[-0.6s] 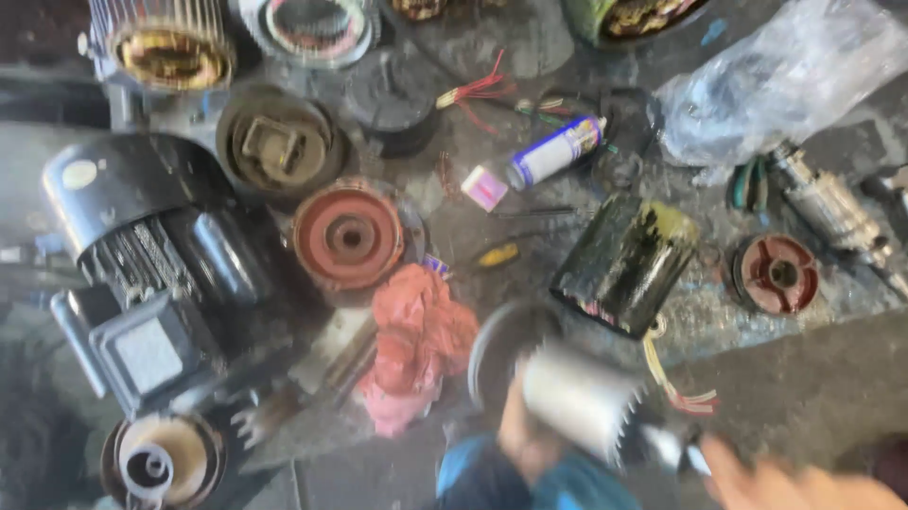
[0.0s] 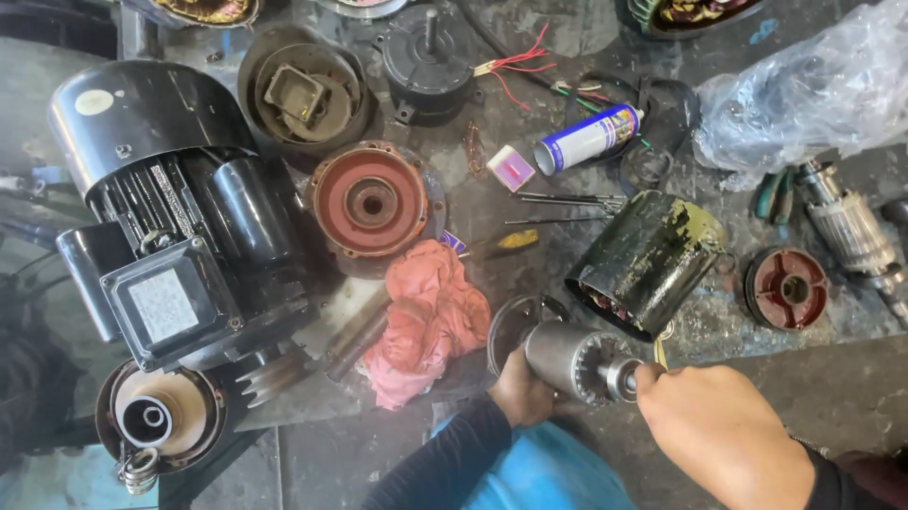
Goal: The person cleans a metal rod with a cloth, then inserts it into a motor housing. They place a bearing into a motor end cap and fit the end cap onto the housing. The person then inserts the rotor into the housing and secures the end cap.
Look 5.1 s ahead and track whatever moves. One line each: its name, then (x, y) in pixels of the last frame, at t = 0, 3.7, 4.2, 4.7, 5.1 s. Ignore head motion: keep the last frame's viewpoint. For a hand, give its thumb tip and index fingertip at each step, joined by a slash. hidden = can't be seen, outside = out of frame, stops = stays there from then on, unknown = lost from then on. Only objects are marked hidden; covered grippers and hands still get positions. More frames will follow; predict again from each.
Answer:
steel rotor with shaft and bearings: (570, 360) (497, 492) (474, 408) (690, 392) (663, 381)
black motor end cap: (525, 334) (517, 396) (497, 383) (701, 354) (674, 346)
steel hammer: hidden hidden outside (859, 321) (651, 405)
left hand: (534, 329)/(577, 350) outside (527, 441)/(523, 437) (718, 468)/(691, 507) (687, 459)/(663, 491)

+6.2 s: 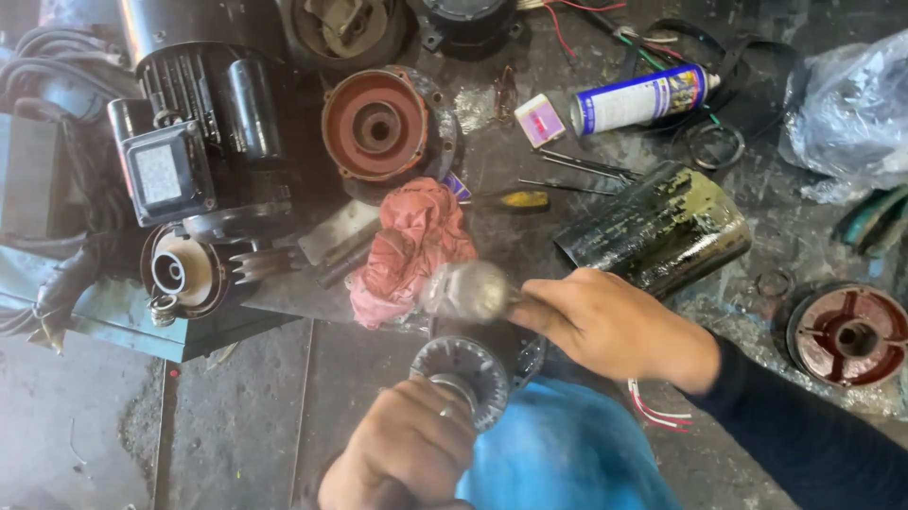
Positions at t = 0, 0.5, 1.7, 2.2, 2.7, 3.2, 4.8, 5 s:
steel rotor with shaft and bearings: (470, 371) (463, 346) (497, 312) (499, 318) (495, 291) (503, 278) (405, 277) (389, 286)
black motor end cap: (508, 344) (498, 331) (491, 282) (516, 319) (494, 274) (492, 269) (498, 274) (498, 274)
steel hammer: (475, 293) (481, 286) (574, 368) (486, 266) (580, 372) (521, 372) hidden hidden
left hand: outside/(412, 484) (470, 437)/(399, 427) (498, 393)/(443, 404) (522, 413)/(444, 411) (510, 343)/(451, 368) (490, 316)/(442, 344) (294, 302)/(306, 329) (277, 311)/(291, 339)
right hand: (514, 315)/(534, 316) (512, 289)/(548, 294) (620, 400)/(631, 430) (530, 293)/(549, 305) (620, 400)/(626, 411) (564, 403)/(577, 386) unknown

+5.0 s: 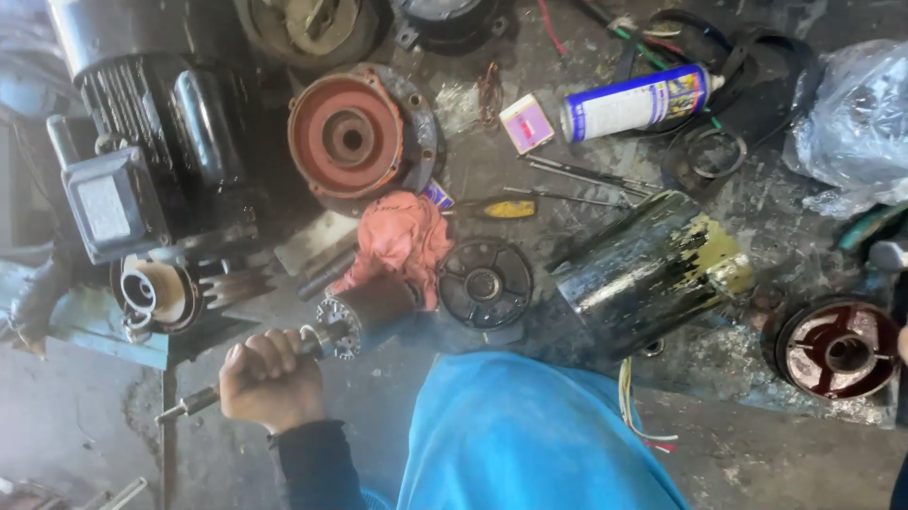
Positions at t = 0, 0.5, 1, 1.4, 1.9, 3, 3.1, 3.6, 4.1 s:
steel rotor with shaft and bearings: (365, 316) (342, 329) (338, 334) (353, 331) (379, 306) (332, 325) (330, 324) (336, 327) (341, 326)
thin dark ring washer: (768, 299) (768, 299) (768, 299) (768, 299) (776, 319) (475, 287) (473, 286) (477, 285) (481, 283)
left hand: (245, 354)/(262, 381) (259, 353)/(266, 386) (270, 356)/(274, 396) (268, 364)/(285, 385) (299, 326)/(304, 345) (272, 331)/(276, 370) (272, 330)/(274, 371) (281, 335)/(285, 376) (288, 334)/(291, 374)

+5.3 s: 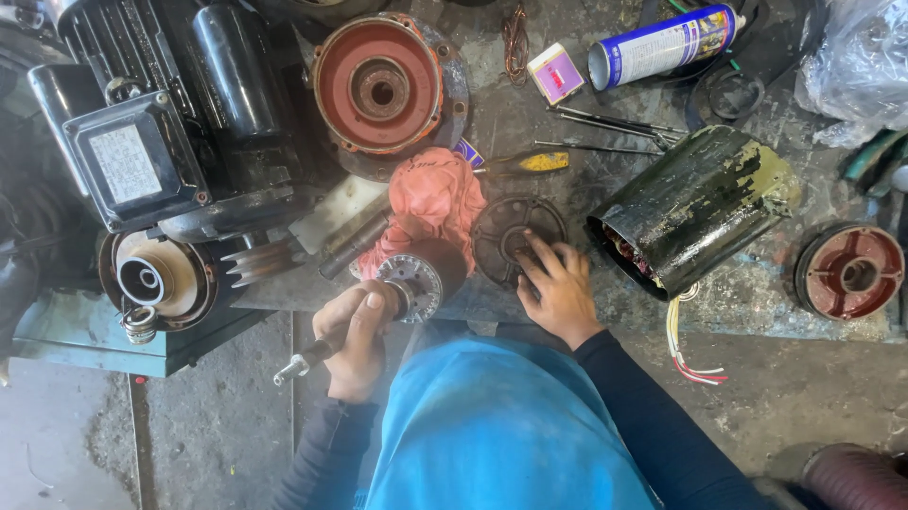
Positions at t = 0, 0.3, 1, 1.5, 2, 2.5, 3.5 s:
steel rotor with shaft and bearings: (421, 279) (423, 278) (486, 348) (533, 338) (515, 368) (489, 362) (448, 316)
left hand: (378, 291)/(382, 334) (374, 290)/(381, 333) (239, 365)/(253, 408) (363, 282)/(371, 327) (420, 275)/(423, 301) (426, 261)/(430, 271) (398, 271)/(413, 267)
right hand: (522, 277)/(517, 255) (521, 280)/(511, 254) (582, 252)/(493, 255) (791, 414)/(654, 262) (830, 392)/(647, 308) outside/(655, 328) (406, 377)/(418, 275)

